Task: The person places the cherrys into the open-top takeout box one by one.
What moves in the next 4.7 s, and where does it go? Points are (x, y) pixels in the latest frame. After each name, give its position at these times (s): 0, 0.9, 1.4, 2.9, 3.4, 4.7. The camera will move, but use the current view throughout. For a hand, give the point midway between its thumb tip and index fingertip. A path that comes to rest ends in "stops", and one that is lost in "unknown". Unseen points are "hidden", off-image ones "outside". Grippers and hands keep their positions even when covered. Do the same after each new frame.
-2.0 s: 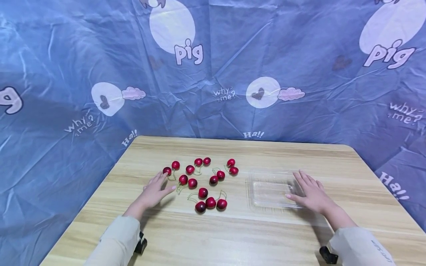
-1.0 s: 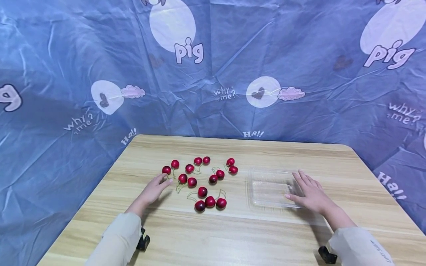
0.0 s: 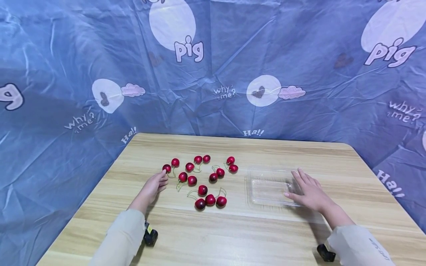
pair of red cherries with joined stems: (171, 166) (171, 166) (171, 166) (170, 166) (170, 167) (180, 161)
left hand: (168, 174) (168, 174) (170, 174) (170, 177) (170, 175) (179, 168)

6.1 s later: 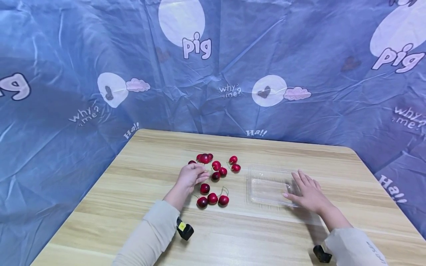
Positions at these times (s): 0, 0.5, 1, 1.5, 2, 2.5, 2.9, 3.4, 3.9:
pair of red cherries with joined stems: (210, 163) (221, 167) (229, 170) (238, 173) (244, 174) (250, 176) (252, 179) (255, 180) (258, 180)
left hand: (208, 168) (219, 172) (228, 176) (235, 178) (241, 178) (248, 182) (250, 183) (253, 182) (256, 182)

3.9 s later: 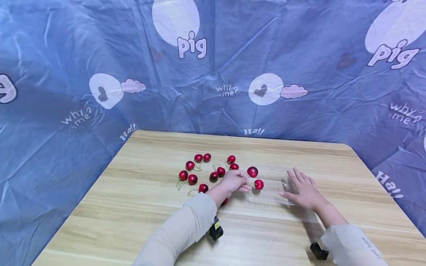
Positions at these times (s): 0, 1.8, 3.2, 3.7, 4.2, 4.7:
pair of red cherries with joined stems: (256, 179) (265, 182) (269, 191) stops
left hand: (254, 181) (263, 182) (262, 190) stops

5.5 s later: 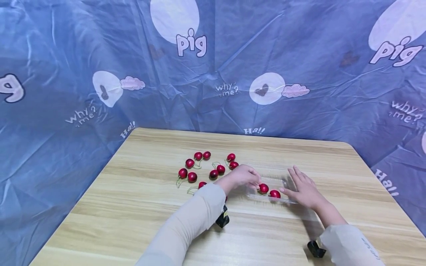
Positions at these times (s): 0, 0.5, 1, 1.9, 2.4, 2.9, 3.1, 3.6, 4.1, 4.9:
pair of red cherries with joined stems: (232, 162) (232, 162) (232, 162) (232, 162) (232, 162) (232, 162) (232, 162) (233, 161) (233, 159) (244, 157)
left hand: (266, 183) (261, 177) (246, 169) (230, 160) (224, 157) (229, 159) (230, 160) (230, 160) (230, 157) (237, 155)

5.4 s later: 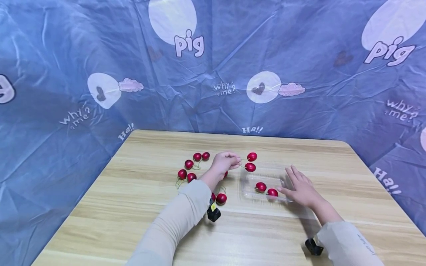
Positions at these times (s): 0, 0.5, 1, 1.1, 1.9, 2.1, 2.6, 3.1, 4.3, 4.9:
pair of red cherries with joined stems: (251, 162) (259, 167) (264, 171) (264, 172) (267, 175) (268, 177) (266, 180) stops
left hand: (244, 159) (252, 164) (258, 168) (259, 168) (264, 170) (265, 172) (265, 176) (265, 179) (264, 174) (255, 163)

